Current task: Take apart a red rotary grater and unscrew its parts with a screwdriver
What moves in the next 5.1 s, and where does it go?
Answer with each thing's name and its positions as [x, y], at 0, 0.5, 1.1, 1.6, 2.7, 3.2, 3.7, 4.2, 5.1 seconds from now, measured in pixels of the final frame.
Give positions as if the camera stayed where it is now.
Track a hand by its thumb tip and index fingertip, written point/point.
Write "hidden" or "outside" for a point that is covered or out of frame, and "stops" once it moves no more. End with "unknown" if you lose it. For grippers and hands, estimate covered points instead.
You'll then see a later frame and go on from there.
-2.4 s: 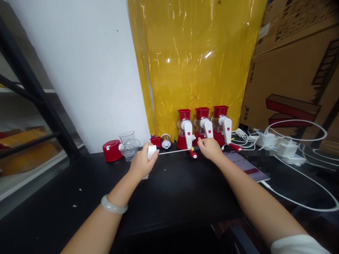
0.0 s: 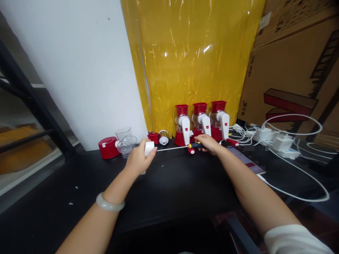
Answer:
white crank handle with red grip: [146, 157] [144, 156] [144, 167] [141, 155] [142, 160] [144, 156] [145, 167] [144, 156] [143, 159]
left hand: [155, 148]/[151, 144] [153, 147]/[150, 143] [152, 142]/[151, 149] [151, 148]/[146, 142] [150, 142]/[146, 145] [153, 146]/[148, 143] [152, 141]/[150, 148] [154, 149]/[150, 142] [151, 144]/[147, 143]
right hand: [194, 138]/[195, 143] [197, 137]/[199, 143] [198, 133]/[202, 140] [193, 134]/[194, 141] [193, 130]/[194, 138] [194, 133]/[198, 140] [197, 131]/[199, 137] [192, 135]/[196, 147] [195, 133]/[200, 142]

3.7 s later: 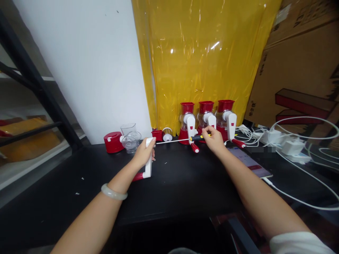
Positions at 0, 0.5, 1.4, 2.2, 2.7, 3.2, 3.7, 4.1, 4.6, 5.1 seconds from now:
white crank handle with red grip: [148, 162] [148, 152] [147, 154] [149, 161] [149, 153] [147, 151] [149, 163] [150, 152] [149, 152] [148, 161]
left hand: [156, 137]/[154, 144] [158, 145]/[154, 138] [155, 140]/[152, 139] [158, 140]/[156, 144] [159, 144]/[155, 140] [157, 143]/[152, 138] [158, 140]/[155, 145] [161, 147]/[156, 141] [159, 143]/[154, 140] [156, 137]/[153, 144]
right hand: [202, 129]/[204, 135] [197, 133]/[201, 145] [201, 131]/[205, 140] [207, 129]/[207, 139] [205, 129]/[204, 132] [203, 130]/[204, 139] [204, 130]/[206, 137] [199, 135]/[200, 141] [201, 131]/[204, 140] [201, 128]/[202, 131]

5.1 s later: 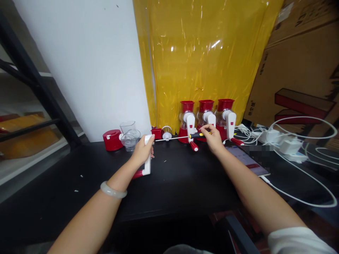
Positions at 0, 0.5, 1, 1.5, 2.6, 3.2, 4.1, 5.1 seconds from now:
white crank handle with red grip: [147, 159] [144, 148] [146, 153] [146, 156] [147, 159] stops
left hand: [155, 135]/[152, 142] [154, 138]/[148, 135] [157, 138]/[151, 138] [156, 137]/[151, 138] [158, 138]/[153, 141] stops
right hand: [200, 127]/[201, 130] [195, 131]/[198, 138] [199, 130]/[202, 127] [200, 127]/[198, 134] [202, 128]/[203, 125] [199, 127]/[199, 133] [199, 128]/[198, 131] [202, 127]/[201, 127]

